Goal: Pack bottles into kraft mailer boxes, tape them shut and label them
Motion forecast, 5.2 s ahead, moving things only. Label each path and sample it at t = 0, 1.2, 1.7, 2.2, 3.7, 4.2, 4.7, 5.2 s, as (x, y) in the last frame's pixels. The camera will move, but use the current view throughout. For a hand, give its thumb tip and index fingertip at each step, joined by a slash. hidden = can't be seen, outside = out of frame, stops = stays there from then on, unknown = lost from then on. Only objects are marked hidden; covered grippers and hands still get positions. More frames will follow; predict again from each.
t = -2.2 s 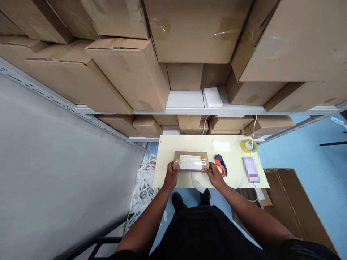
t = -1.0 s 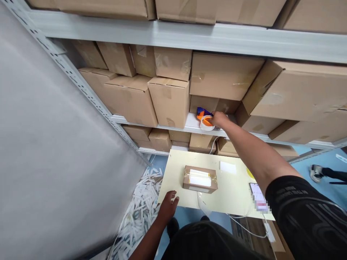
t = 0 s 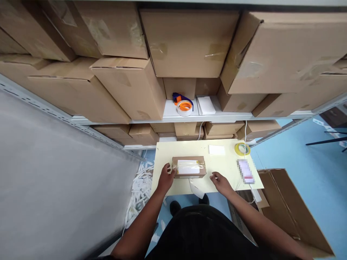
white shipping label: (217, 150) (217, 150) (217, 150) (217, 150) (225, 146) (227, 152) (232, 152) (219, 143)
left hand: (174, 169)/(170, 164) (221, 152)/(221, 152) (219, 151)/(220, 153) (214, 146)/(209, 145) (230, 142)/(230, 143) (224, 150)/(225, 144) (227, 149)/(226, 146) (213, 147)/(211, 150)
right hand: (211, 176)/(211, 175) (227, 177)/(226, 178) (229, 176)/(227, 177) (228, 175)/(227, 176) (232, 147)/(231, 149) unknown

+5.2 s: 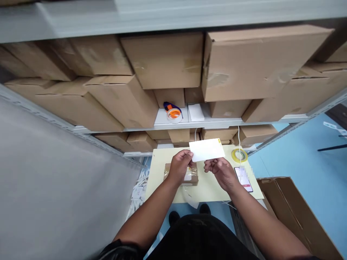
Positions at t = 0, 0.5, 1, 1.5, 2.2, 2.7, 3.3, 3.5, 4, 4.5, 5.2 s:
white shipping label: (207, 149) (177, 168) (179, 177) (180, 173) (169, 180) (161, 180) (171, 169) (170, 173) (177, 171) (178, 173) (179, 174)
label backing paper: hidden hidden hidden hidden (170, 185) (128, 202) hidden hidden hidden hidden hidden
left hand: (193, 153)/(193, 157) (159, 173)/(162, 174) (164, 181)/(165, 182) (171, 180)/(172, 180) (164, 185)/(165, 187) (123, 200)/(122, 204) (134, 185)/(137, 185) (149, 173)/(159, 180) (167, 172)/(167, 176) (169, 174)/(170, 176) (165, 173)/(167, 172)
right hand: (216, 162)/(208, 162) (171, 177)/(174, 174) (174, 186)/(176, 184) (182, 179)/(187, 181) (180, 179)/(179, 183) (176, 177)/(176, 180) (186, 176)/(184, 178) (186, 183)/(183, 183) (187, 178)/(186, 179) (186, 177)/(185, 179) (193, 174)/(194, 170)

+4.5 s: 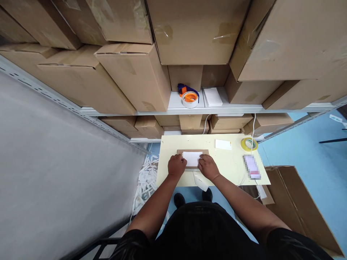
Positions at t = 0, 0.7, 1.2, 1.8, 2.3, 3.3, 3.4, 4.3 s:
taped kraft mailer box: (192, 160) (193, 160) (215, 144) (324, 161) outside hidden hidden hidden
white shipping label: (192, 158) (193, 159) (220, 143) outside outside hidden hidden hidden
left hand: (182, 160)/(183, 161) (179, 158)/(180, 157) (194, 146)/(193, 132) (333, 155)/(319, 138) outside (194, 160)/(195, 161) (184, 163)/(186, 164) outside
right hand: (200, 163)/(198, 164) (207, 159)/(206, 156) (244, 153)/(240, 145) outside outside (236, 159)/(232, 159) (224, 156)/(221, 157) (149, 229)/(153, 223)

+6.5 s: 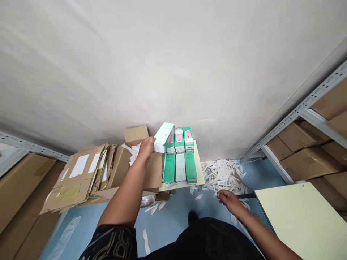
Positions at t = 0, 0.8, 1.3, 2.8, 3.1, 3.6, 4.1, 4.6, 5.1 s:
right hand: (218, 193)/(217, 196) outside outside (314, 219)/(330, 214) (319, 222)/(335, 221) (323, 227)/(344, 228) (335, 224)/(342, 224) outside (331, 232)/(342, 226)

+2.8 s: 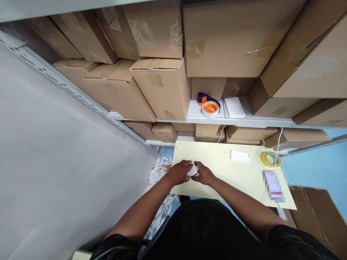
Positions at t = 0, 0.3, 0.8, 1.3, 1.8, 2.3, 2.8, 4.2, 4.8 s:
green and pink product box: (192, 171) (197, 171) (200, 170) (197, 166) (197, 167) (198, 167) (197, 167) hidden hidden
white bottle: hidden hidden hidden hidden (197, 169) (197, 169) (194, 166) (193, 164) (215, 163)
left hand: (188, 178)/(194, 167) (192, 174)/(198, 165) (196, 170)/(200, 165) (195, 169)/(195, 161) (190, 166)/(193, 161) (198, 176)/(194, 169) (194, 170)/(193, 160) (189, 152)/(187, 145) (213, 155)/(208, 145)
right hand: (193, 179)/(193, 162) (195, 177)/(196, 164) (196, 179)/(200, 162) (195, 173)/(196, 165) (203, 172)/(199, 163) (199, 178)/(198, 164) (198, 176)/(197, 164) (197, 179)/(198, 163) (226, 179)/(217, 166)

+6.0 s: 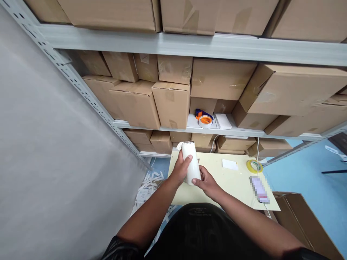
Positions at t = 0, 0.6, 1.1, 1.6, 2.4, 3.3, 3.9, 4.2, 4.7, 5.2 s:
green and pink product box: hidden hidden (186, 170) (190, 173) (191, 173) (194, 173) (194, 173) (194, 174) (187, 164) (181, 152)
white bottle: (191, 163) (190, 169) (201, 157) (194, 159) (192, 173) hidden hidden hidden hidden hidden
left hand: (192, 157)/(189, 149) (192, 172)/(196, 157) (185, 162)/(186, 157) (185, 169)/(187, 166) (186, 169)/(186, 166) (191, 177)/(193, 172) (191, 177)/(194, 174) (191, 183)/(193, 173) (186, 172)/(184, 161) (181, 159)/(177, 151)
right hand: (193, 179)/(193, 170) (193, 164)/(193, 146) (203, 156)/(208, 144) (197, 161)/(203, 150) (193, 181)/(190, 168) (196, 179)/(198, 173) (197, 178)/(199, 174) (198, 181)/(199, 176) (189, 174)/(189, 167) (184, 160)/(186, 156)

